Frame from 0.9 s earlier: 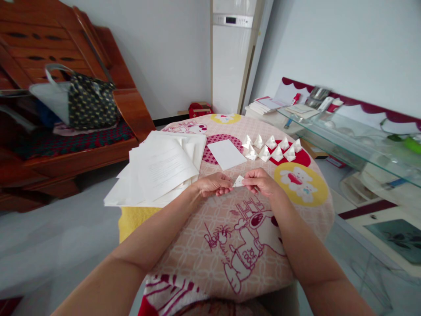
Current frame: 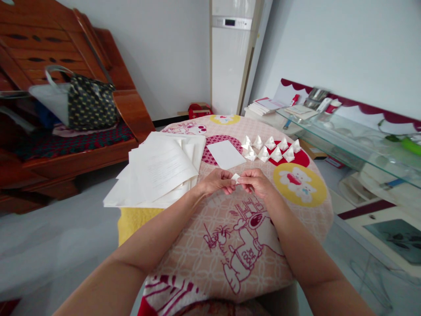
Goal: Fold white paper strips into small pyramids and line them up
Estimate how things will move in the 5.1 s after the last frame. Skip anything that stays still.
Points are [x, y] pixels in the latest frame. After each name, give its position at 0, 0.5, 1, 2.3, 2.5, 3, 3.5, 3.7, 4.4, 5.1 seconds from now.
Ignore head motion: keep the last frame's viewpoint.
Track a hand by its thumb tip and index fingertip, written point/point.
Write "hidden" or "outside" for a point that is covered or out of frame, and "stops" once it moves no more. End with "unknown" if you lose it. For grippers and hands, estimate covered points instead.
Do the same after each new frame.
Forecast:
left hand: [240, 183]/[235, 186] [241, 183]/[234, 187] [238, 180]/[231, 186] [237, 176]/[232, 177] [237, 177]/[233, 178] [234, 170]/[230, 177] [232, 171]/[227, 169] [233, 175]/[231, 174] [233, 182]/[233, 181] [226, 180]/[228, 181]
right hand: [238, 180]/[243, 185] [238, 181]/[245, 185] [239, 180]/[244, 186] [237, 176]/[233, 171] [236, 178]/[233, 170] [236, 178]/[233, 169] [235, 178]/[232, 175] [236, 179]/[232, 177] [237, 183]/[235, 185] [236, 182]/[235, 187]

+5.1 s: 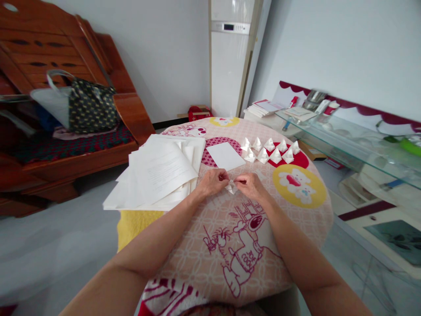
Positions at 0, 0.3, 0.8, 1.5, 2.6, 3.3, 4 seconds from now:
small folded white paper pyramid: [231, 187] [232, 187] [229, 188] [228, 179] [233, 183] [237, 187] [237, 185]
right hand: [235, 184]/[235, 189] [241, 183]/[233, 186] [231, 185]/[230, 188] [233, 182]/[229, 185] [234, 185]/[232, 186] [242, 188]/[234, 184] [247, 188]/[241, 185]

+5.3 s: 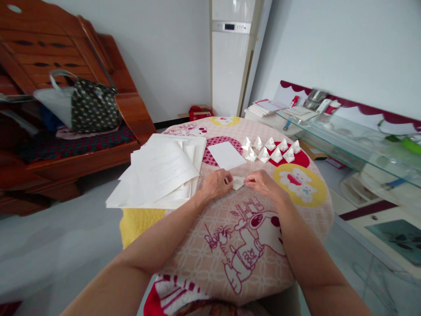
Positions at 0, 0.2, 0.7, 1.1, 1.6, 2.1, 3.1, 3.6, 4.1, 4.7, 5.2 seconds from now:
small folded white paper pyramid: [237, 183] [238, 184] [237, 183] [235, 181] [238, 181] [308, 157] [300, 156] [305, 161] stops
small white paper sheet: [226, 155] [226, 155] [226, 155] [226, 155] [226, 155] [226, 155] [226, 155] [226, 155] [226, 155] [225, 155] [239, 179]
left hand: [231, 183]/[230, 182] [230, 184]/[230, 182] [229, 185]/[233, 178] [233, 183]/[232, 176] [231, 173]/[229, 169] [228, 176]/[228, 175] [228, 179]/[229, 175] [228, 186]/[229, 183] [227, 172]/[225, 168] [223, 167]/[224, 165] [245, 197]/[245, 199]
right hand: [247, 184]/[248, 190] [246, 185]/[249, 191] [240, 183]/[245, 189] [239, 184]/[242, 188] [248, 181]/[244, 183] [309, 158]/[303, 156] [300, 164]/[296, 161] [260, 187]/[254, 184] [258, 186]/[254, 185] [257, 186]/[255, 187] [251, 183]/[256, 194]

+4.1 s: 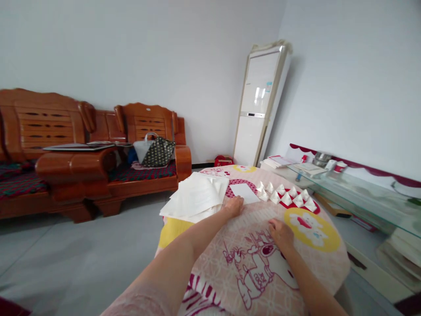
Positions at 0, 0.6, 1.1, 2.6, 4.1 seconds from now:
small white paper sheet: [245, 193] [244, 193] [255, 211] [254, 218] [251, 218]
left hand: [245, 207]/[243, 204] [241, 202]/[242, 201] [259, 229]/[259, 232] [242, 214]/[242, 208] [240, 215]/[236, 202]
right hand: [272, 224]/[269, 224] [271, 224]/[269, 225] [265, 216]/[270, 229] [267, 223]/[265, 215] [264, 221]/[261, 221]

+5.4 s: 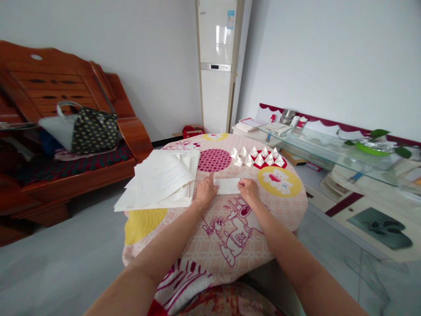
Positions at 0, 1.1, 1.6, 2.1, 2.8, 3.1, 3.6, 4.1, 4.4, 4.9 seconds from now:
left hand: [215, 186]/[213, 173] [226, 193]/[231, 188] [227, 193]/[232, 187] [227, 192]/[230, 186] [225, 193]/[228, 184] [214, 195]/[224, 184] [220, 186]/[224, 178] [217, 183]/[222, 178] [212, 185]/[217, 176] [209, 179]/[215, 174]
right hand: [239, 186]/[237, 186] [234, 186]/[230, 188] [234, 192]/[232, 191] [254, 189]/[251, 189] [237, 194]/[232, 198] [237, 194]/[232, 198] [230, 196]/[230, 198] [229, 196]/[228, 199] [228, 197]/[226, 199] [238, 188]/[230, 188]

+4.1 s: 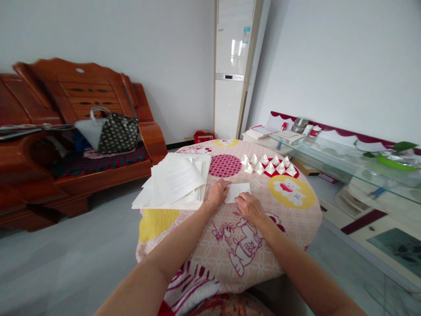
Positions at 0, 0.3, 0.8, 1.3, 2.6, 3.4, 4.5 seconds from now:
left hand: [227, 188]/[231, 183] [221, 190]/[226, 181] [219, 183]/[225, 179] [234, 198]/[239, 196] [231, 192]/[228, 193] [228, 191]/[227, 184] [231, 193]/[236, 193]
right hand: [238, 202]/[237, 205] [237, 203]/[235, 205] [248, 195]/[239, 194] [245, 200]/[240, 200] [245, 197]/[240, 196] stops

